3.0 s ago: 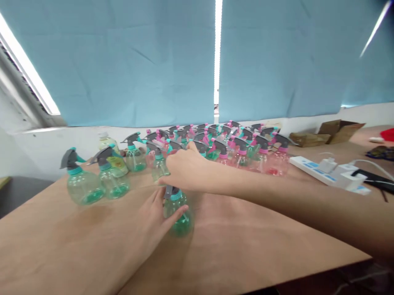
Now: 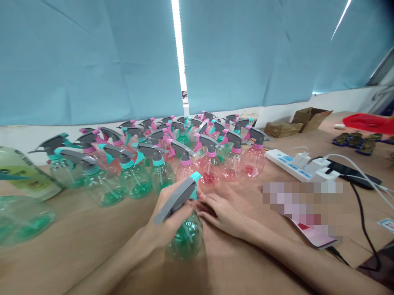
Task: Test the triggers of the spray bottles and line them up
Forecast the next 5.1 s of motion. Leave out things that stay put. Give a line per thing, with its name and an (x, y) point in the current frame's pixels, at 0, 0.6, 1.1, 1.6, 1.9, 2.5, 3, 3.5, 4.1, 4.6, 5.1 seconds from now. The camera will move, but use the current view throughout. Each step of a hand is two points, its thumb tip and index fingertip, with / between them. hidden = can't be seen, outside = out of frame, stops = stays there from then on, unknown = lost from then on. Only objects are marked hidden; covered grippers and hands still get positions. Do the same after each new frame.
left hand: (194, 204)/(190, 205) (194, 200)/(200, 192) (198, 201)/(199, 201) (192, 200)/(188, 197) (193, 203)/(192, 203) (195, 204)/(193, 205) (195, 202)/(189, 207) (199, 205)/(192, 204) (194, 204)/(190, 208) (191, 202)/(194, 202) (193, 202)/(188, 205)

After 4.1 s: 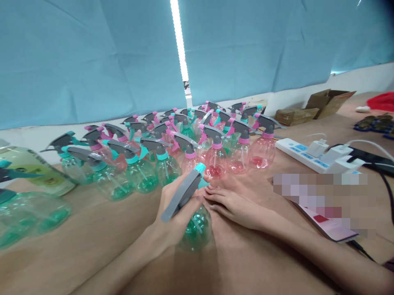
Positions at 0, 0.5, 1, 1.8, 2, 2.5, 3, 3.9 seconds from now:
left hand: (200, 197)/(195, 201) (197, 195)/(199, 195) (198, 195)/(193, 199) (201, 194)/(204, 190) (202, 194)/(206, 184) (198, 195)/(195, 205) (198, 198)/(192, 202) (201, 194)/(190, 199)

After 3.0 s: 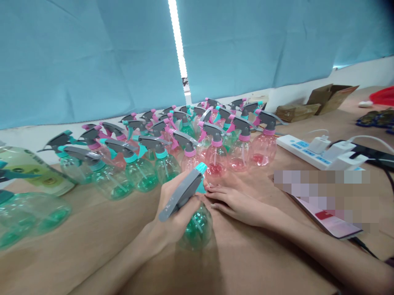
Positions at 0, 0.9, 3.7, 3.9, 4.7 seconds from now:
green spray bottle with grey trigger head: (193, 219) (194, 217) (193, 217) (191, 217) (63, 253)
left hand: (198, 197)/(192, 201) (201, 192)/(189, 198) (209, 203)/(202, 206) (204, 217)/(199, 197) (57, 257)/(54, 239)
right hand: (213, 207)/(201, 196) (214, 205)/(205, 193) (213, 205)/(206, 201) (212, 207)/(205, 201) (198, 220)/(194, 217)

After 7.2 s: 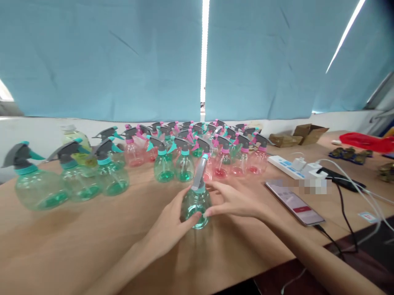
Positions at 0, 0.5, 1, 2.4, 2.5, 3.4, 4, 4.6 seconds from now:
green spray bottle with grey trigger head: (197, 204) (204, 208) (186, 205) (185, 202) stops
left hand: (201, 212)/(195, 187) (223, 186)/(219, 167) (192, 180)/(199, 172) (192, 181)/(198, 171) (192, 181)/(199, 168) (191, 179)/(193, 180) (193, 180)/(199, 168) (194, 178)/(202, 168)
right hand: (204, 214)/(196, 185) (207, 228)/(198, 194) (198, 227)/(190, 198) (201, 205)/(195, 199) (201, 206)/(195, 199) (201, 204)/(195, 199) stops

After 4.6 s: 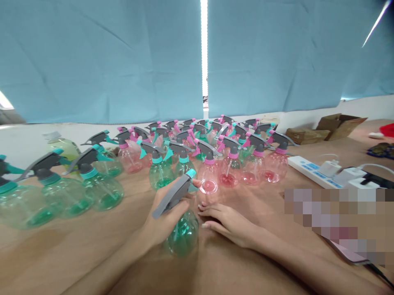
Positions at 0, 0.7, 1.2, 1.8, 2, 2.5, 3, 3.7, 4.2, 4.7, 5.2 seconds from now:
left hand: (190, 201)/(201, 185) (187, 201)/(192, 199) (188, 199)/(199, 185) (189, 197)/(198, 182) (190, 197)/(199, 183) (190, 197)/(199, 185) (188, 198)/(194, 195) (188, 197)/(197, 184) (189, 196)/(198, 182) (189, 197)/(199, 184) (186, 199)/(193, 195)

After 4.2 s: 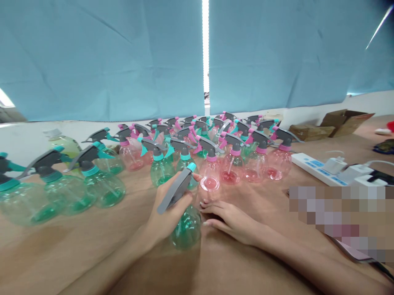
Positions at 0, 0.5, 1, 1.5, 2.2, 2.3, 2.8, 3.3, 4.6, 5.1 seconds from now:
green spray bottle with grey trigger head: (184, 221) (185, 221) (184, 222) (184, 222) (185, 223) (183, 224) (167, 236) (124, 246) (125, 186) (119, 186)
green spray bottle with grey trigger head: (162, 168) (162, 168) (162, 168) (162, 168) (162, 168) (162, 168) (162, 168) (162, 168) (158, 176) (155, 190)
left hand: (191, 193)/(199, 180) (191, 194)/(200, 182) (188, 196)/(195, 192) (188, 197)/(192, 196) (193, 193)/(197, 181) (196, 192)/(195, 179) (185, 205)/(182, 188) (130, 243)/(129, 220) (132, 182)/(118, 169) (126, 189)/(114, 171)
right hand: (205, 225)/(199, 214) (205, 225)/(199, 214) (205, 227)/(199, 214) (205, 228)/(200, 215) (204, 238)/(199, 208) (201, 247)/(197, 205) (167, 272)/(171, 211) (121, 293)/(142, 220) (142, 149)/(146, 144) (133, 158)/(139, 152)

